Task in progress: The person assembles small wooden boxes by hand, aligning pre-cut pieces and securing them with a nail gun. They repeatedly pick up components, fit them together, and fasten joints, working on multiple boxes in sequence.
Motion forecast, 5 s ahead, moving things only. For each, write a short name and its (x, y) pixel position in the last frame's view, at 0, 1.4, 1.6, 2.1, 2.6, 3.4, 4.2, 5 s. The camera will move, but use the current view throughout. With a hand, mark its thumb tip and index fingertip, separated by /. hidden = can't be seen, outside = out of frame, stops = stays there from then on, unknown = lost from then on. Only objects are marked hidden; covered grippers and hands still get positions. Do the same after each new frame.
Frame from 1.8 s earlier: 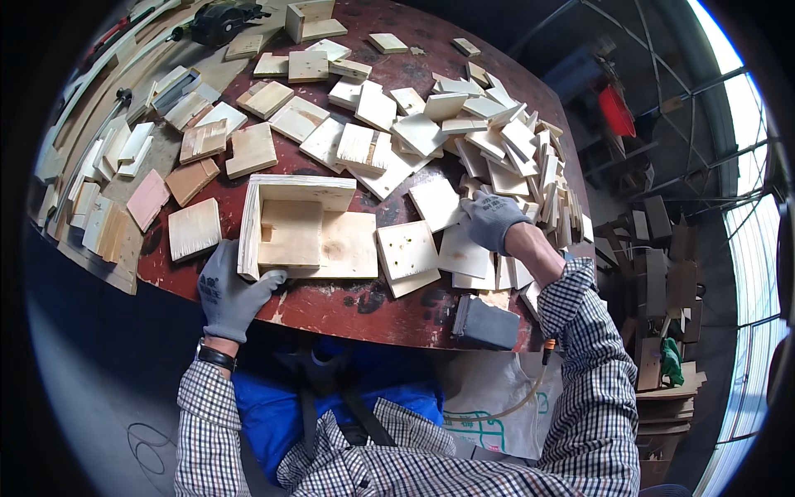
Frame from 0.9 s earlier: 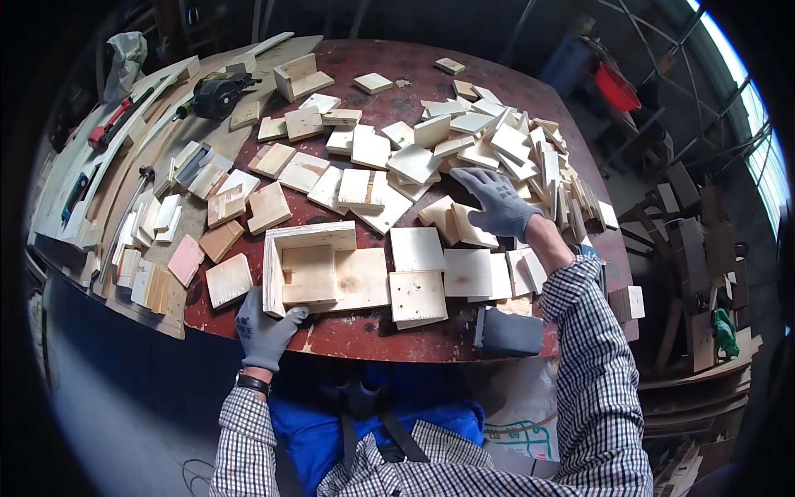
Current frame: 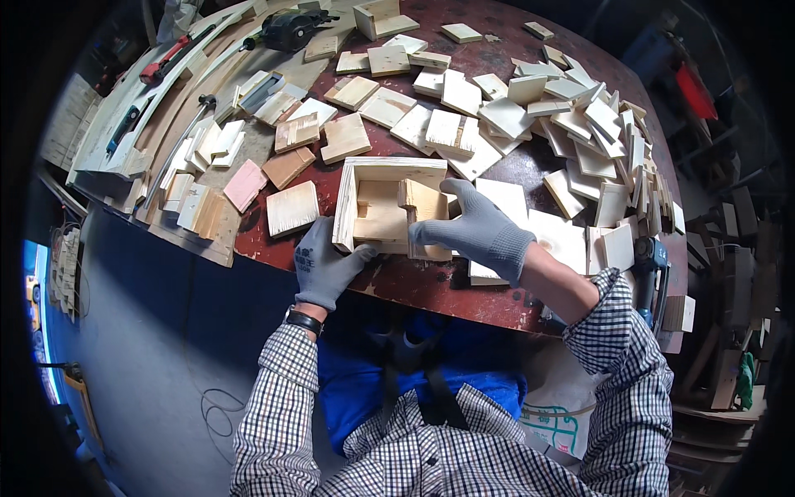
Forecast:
tan wooden block with corner notch: (426, 219) (383, 208) (383, 205) (383, 205) (399, 207) (529, 180) stops
pale wooden square with dark nail holes: (389, 60) (389, 60) (389, 60) (389, 60) (389, 60) (389, 60) (389, 60) (407, 61)
three-sided plywood corner jig: (388, 206) (386, 202) (388, 203) (384, 204) (391, 201) (395, 207) (404, 218) (403, 214)
left hand: (376, 249)/(345, 225) (378, 243)/(347, 224) (374, 245)/(346, 225) (372, 242)/(341, 220) (374, 245)/(348, 224) (380, 246)/(354, 224) (382, 260)/(354, 225) (382, 252)/(360, 218)
right hand: (411, 228)/(442, 194) (395, 246)/(408, 175) (415, 246)/(437, 176) (393, 256)/(433, 214) (404, 243)/(403, 200) (527, 231)/(539, 203) (416, 82)/(417, 47) (431, 69)/(407, 44)

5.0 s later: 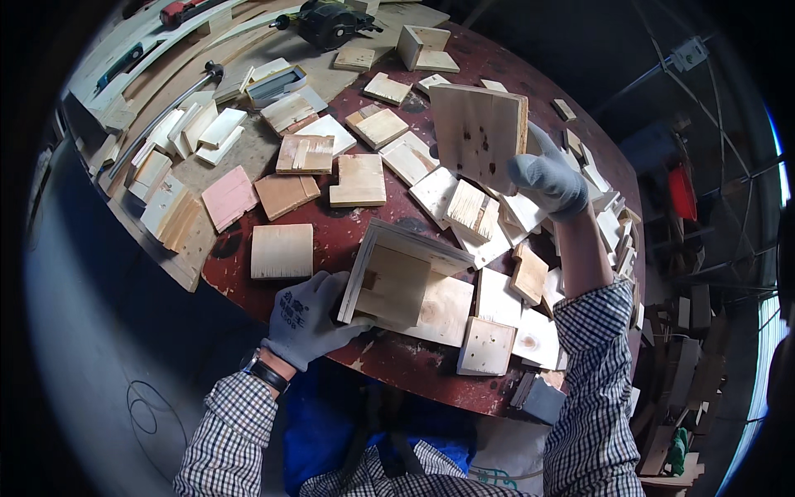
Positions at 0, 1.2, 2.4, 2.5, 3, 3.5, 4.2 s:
pale wooden square with dark nail holes: (478, 134) (393, 283) stops
three-sided plywood corner jig: (401, 286) (389, 269) (385, 268) (387, 265) (387, 269) (391, 274) (402, 276)
left hand: (370, 320)/(353, 277) (355, 307)/(337, 270) (354, 298)/(326, 260) (355, 299)/(326, 257) (367, 301)/(335, 260) (377, 308)/(345, 262) (379, 307)/(348, 261)
right hand: (514, 167)/(473, 106) (393, 327)/(438, 265) (400, 321)/(423, 272) (400, 320)/(422, 269) (403, 320)/(421, 268) (448, 316)/(452, 272) (498, 354)/(501, 312)

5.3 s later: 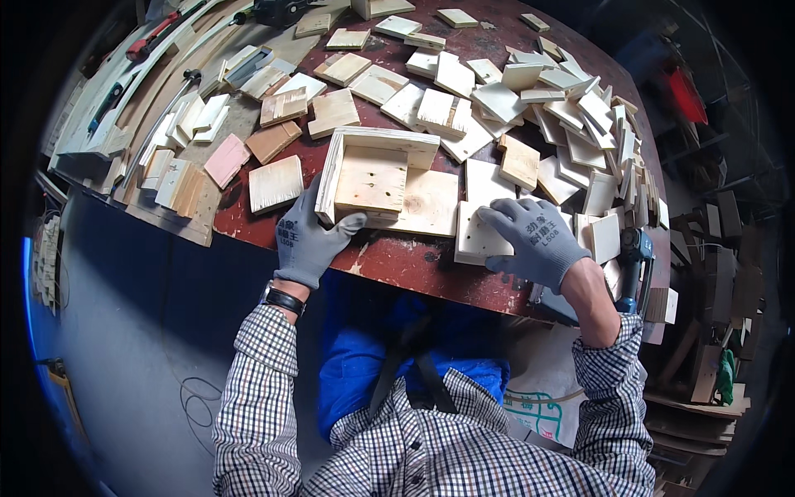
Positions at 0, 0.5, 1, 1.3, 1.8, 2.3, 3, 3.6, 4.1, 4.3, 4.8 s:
wooden square with four holes: (482, 234) (482, 234) (482, 234) (482, 234) (494, 238) (494, 231) (374, 173) stops
left hand: (368, 217)/(332, 179) (333, 441)/(329, 428) (376, 447)/(378, 439) (367, 443)/(371, 436) (358, 456)/(360, 450) (344, 411)/(345, 407) (342, 392)/(342, 390) (284, 303)/(233, 249) (362, 218)/(320, 169) (363, 214)/(317, 170) (367, 211)/(328, 172)
right hand: (497, 261)/(487, 214) (515, 252)/(507, 211) (516, 247)/(508, 207) (514, 253)/(507, 210) (509, 268)/(500, 218) (500, 263)/(507, 194) (389, 213)/(394, 155) (383, 233)/(419, 176) (386, 229)/(414, 173) (383, 225)/(414, 173) (387, 206)/(412, 158)

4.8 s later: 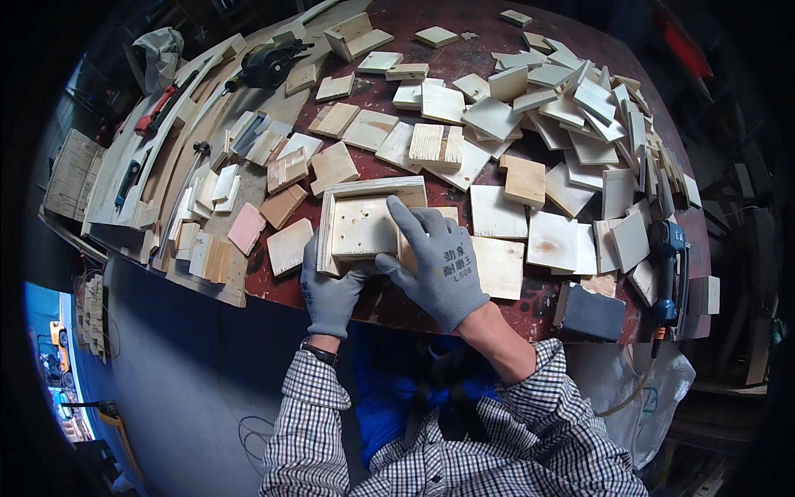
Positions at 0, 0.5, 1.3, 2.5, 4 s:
wooden square with four holes: (365, 226) (410, 198) (368, 224) (499, 249) (499, 249)
wooden block with small edge slot: (407, 71) (407, 71) (407, 71) (407, 71) (386, 223)
three-sided plywood corner jig: (374, 225) (378, 228) (378, 223) (388, 222) (393, 219)
left hand: (374, 260)/(333, 230) (381, 259)/(334, 227) (371, 255)/(336, 229) (390, 262)/(339, 223) (391, 261)/(349, 224)
right hand: (387, 256)/(399, 206) (454, 202)/(439, 219) (369, 256)/(407, 195) (503, 181)/(503, 155) (400, 262)/(389, 229)

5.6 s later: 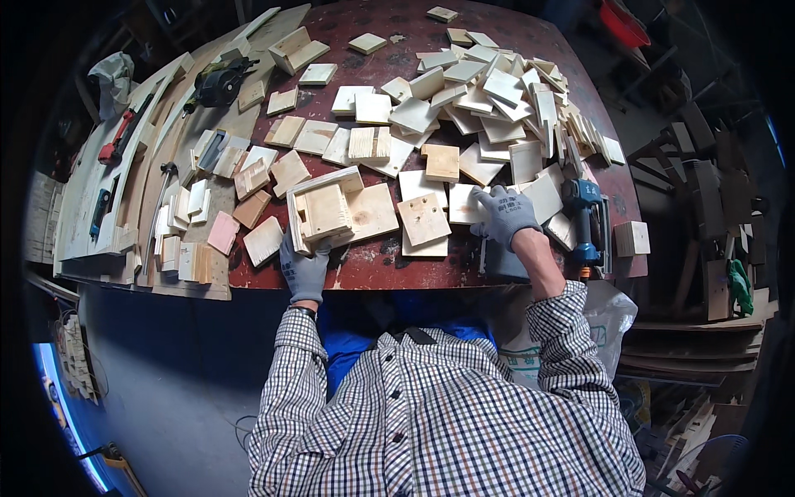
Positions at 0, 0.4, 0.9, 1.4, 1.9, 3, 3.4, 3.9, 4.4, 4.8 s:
wooden block with small edge slot: (323, 211) (323, 211) (314, 215) (321, 221) (333, 221) (334, 214) (332, 211) (329, 211) (322, 212) (415, 196)
left hand: (333, 239)/(298, 221) (327, 239)/(296, 223) (315, 242)/(287, 227) (333, 246)/(298, 228) (338, 251)/(305, 229) (341, 240)/(304, 220) stops
right hand: (475, 229)/(478, 192) (484, 228)/(481, 199) (353, 234)/(355, 208) (344, 246)/(353, 206) (353, 237)/(340, 205) (352, 204)/(355, 228) (351, 206)/(363, 188) (343, 232)/(352, 188) (334, 236)/(329, 193) (435, 194)/(422, 217)

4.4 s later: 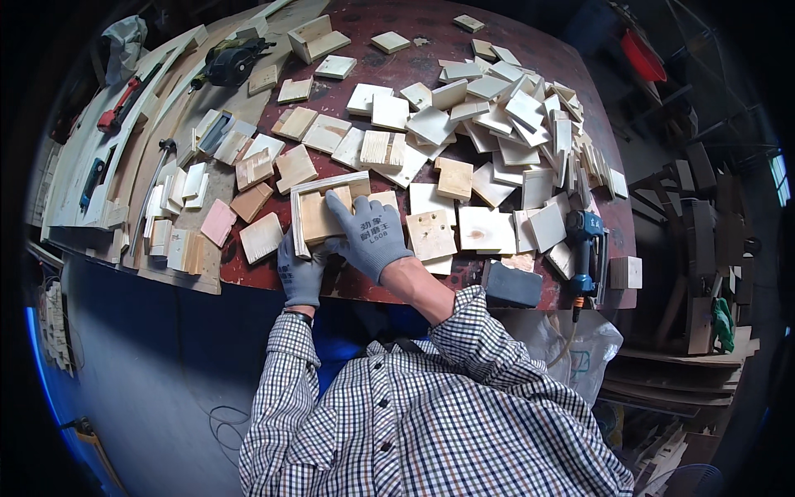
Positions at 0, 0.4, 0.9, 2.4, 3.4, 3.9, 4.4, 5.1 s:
wooden square with four holes: (431, 235) (431, 235) (431, 235) (419, 221) (336, 227) (431, 169) (332, 165) (329, 174)
wooden block with small edge slot: (324, 215) (424, 213) (439, 226) (330, 176) (330, 176) (330, 176) hidden hidden
three-sided plywood corner jig: (335, 212) (340, 216) (338, 215) (353, 224) (347, 223) (354, 227) (359, 233) (361, 229)
left hand: (330, 244)/(297, 223) (334, 245)/(300, 225) (334, 245)/(301, 223) (346, 254)/(309, 218) (339, 252)/(305, 221) (346, 257)/(310, 222) (355, 265)/(320, 227) (355, 262)/(321, 226)
right hand: (334, 242)/(334, 197) (445, 213)/(427, 233) (466, 217)/(449, 247) (432, 256)/(425, 197) (349, 255)/(350, 210) (443, 178)/(436, 192) (339, 150)/(352, 165) (345, 169)/(327, 139)

